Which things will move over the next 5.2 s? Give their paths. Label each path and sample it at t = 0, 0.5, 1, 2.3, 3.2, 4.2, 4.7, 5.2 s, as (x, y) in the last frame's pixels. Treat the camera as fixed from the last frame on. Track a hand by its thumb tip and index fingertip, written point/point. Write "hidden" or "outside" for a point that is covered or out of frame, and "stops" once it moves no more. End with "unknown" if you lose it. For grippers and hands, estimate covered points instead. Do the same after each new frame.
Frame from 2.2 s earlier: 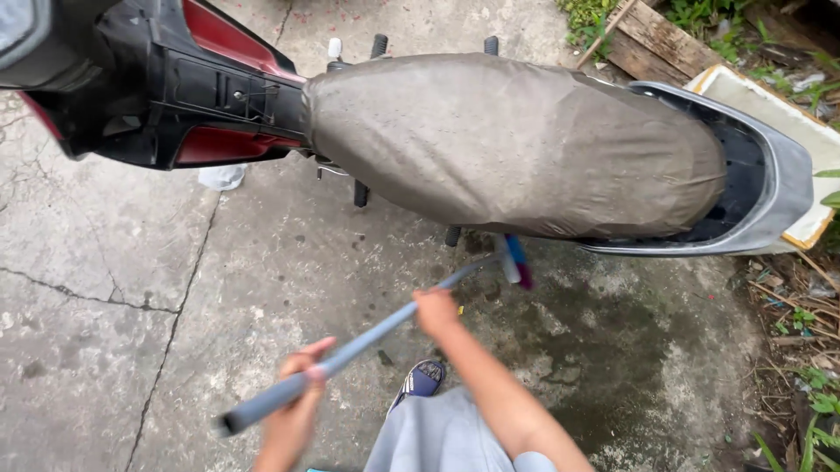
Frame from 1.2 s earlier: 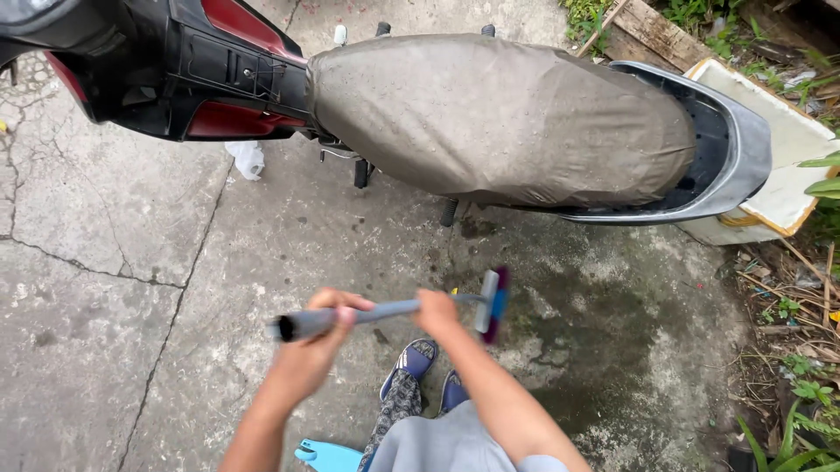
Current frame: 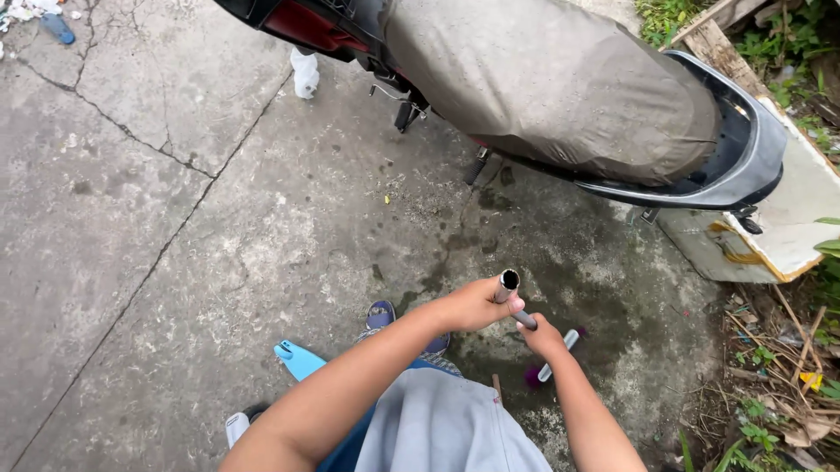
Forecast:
broom with grey handle: (530, 324) (488, 326) (471, 321) (470, 296) (277, 182) (376, 189) (214, 119) (369, 164)
left hand: (521, 306)/(512, 304) (468, 315)/(461, 310) (445, 313)/(443, 306) (445, 276)/(443, 269) (209, 146)/(207, 141) (325, 156)/(321, 166) (125, 75)/(138, 92) (313, 117)/(315, 124)
right hand: (517, 324)/(527, 320) (484, 328)/(496, 323) (472, 321)/(485, 313) (467, 304)/(480, 294) (297, 204)/(310, 203) (390, 218)/(400, 211) (244, 154)/(248, 147) (384, 195)/(398, 188)

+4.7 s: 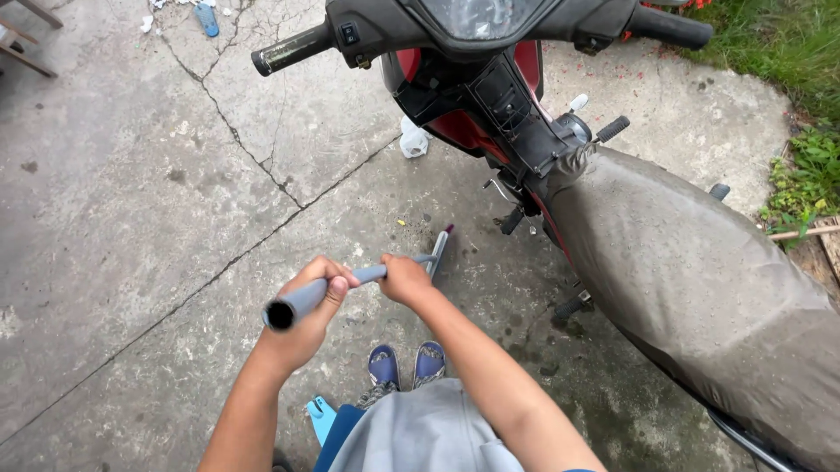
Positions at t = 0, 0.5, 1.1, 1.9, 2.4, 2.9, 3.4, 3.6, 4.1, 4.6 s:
broom with grey handle: (381, 273) (500, 334) (306, 199) (419, 264) (234, 131) (354, 233) (216, 148) (174, 110) (337, 178) (241, 96)
small yellow scrap: (400, 222) (400, 222) (331, 175) (329, 151) stops
left hand: (347, 278)/(347, 287) (483, 307)/(480, 311) (256, 169)/(259, 173) (373, 226)/(369, 236) (128, 101)/(134, 117) (297, 187)/(296, 196) (130, 97)/(131, 103) (63, 66)/(65, 77) (266, 139)/(271, 145) (161, 48)/(161, 60)
right hand: (377, 279)/(383, 270) (489, 344)/(503, 336) (318, 218)/(325, 210) (424, 283)/(446, 278) (254, 160)/(265, 153) (367, 255)/(382, 245) (246, 179)/(255, 175) (216, 143)/(220, 138) (355, 206)/(365, 202) (274, 131)/(278, 128)

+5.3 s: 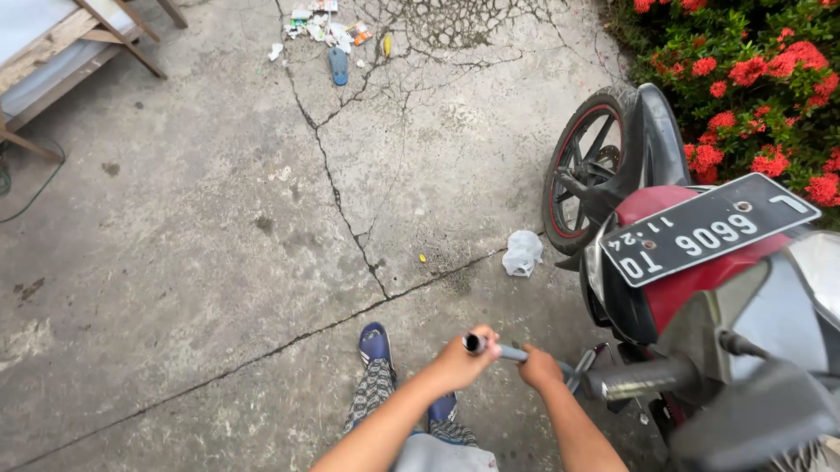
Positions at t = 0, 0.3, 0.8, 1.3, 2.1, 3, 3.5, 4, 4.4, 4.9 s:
broom with grey handle: (518, 355) (469, 278) (424, 216) (433, 295) (432, 331) (433, 402) (343, 216) (393, 348) outside (388, 370)
white plastic bag: (522, 253) (522, 253) (463, 161) (428, 184) stops
left hand: (499, 350)/(490, 348) (434, 278)/(433, 275) (370, 202)/(359, 214) (425, 261)/(419, 263) (380, 300)/(382, 303) (425, 376)/(423, 377) (321, 212)/(321, 212) (373, 286)/(367, 296) outside (374, 338)/(368, 338)
right hand: (515, 361)/(522, 348) (476, 289)/(476, 279) (432, 232)/(433, 223) (425, 308)/(433, 303) (420, 329)/(436, 323) (423, 402)/(438, 403) (352, 221)/(358, 210) (377, 338)/(390, 343) outside (377, 367)/(391, 371)

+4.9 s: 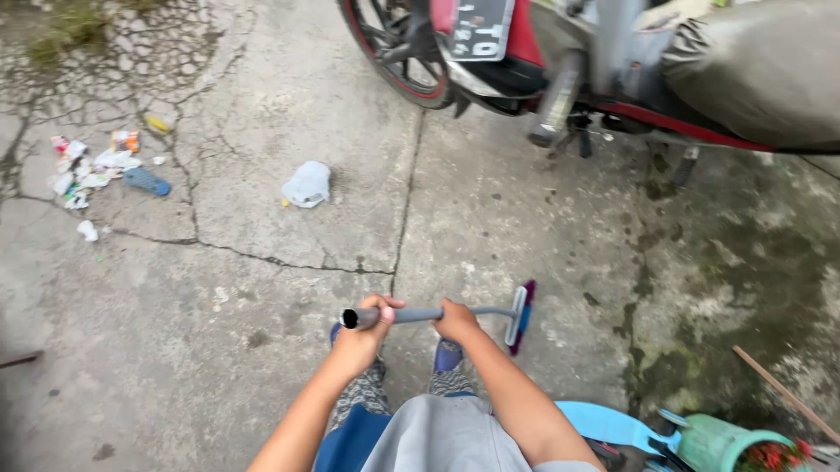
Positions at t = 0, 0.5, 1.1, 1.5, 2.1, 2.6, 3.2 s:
broom with grey handle: (434, 315) (170, 273) (282, 265) (116, 214) (184, 149) (127, 125) (7, 69)
white plastic bag: (307, 185) (307, 185) (307, 185) (259, 170) (359, 176) (239, 154) (199, 127)
left hand: (392, 308)/(389, 314) (61, 289)/(65, 292) (207, 242)/(214, 238) (30, 222)/(21, 195) (63, 94)/(80, 106) (18, 85)/(2, 62) outside
right hand: (431, 323)/(442, 314) (218, 273)/(222, 258) (303, 273)/(325, 269) (150, 215)/(145, 221) (217, 178)/(242, 175) (170, 153)/(171, 153) (84, 126)/(84, 124)

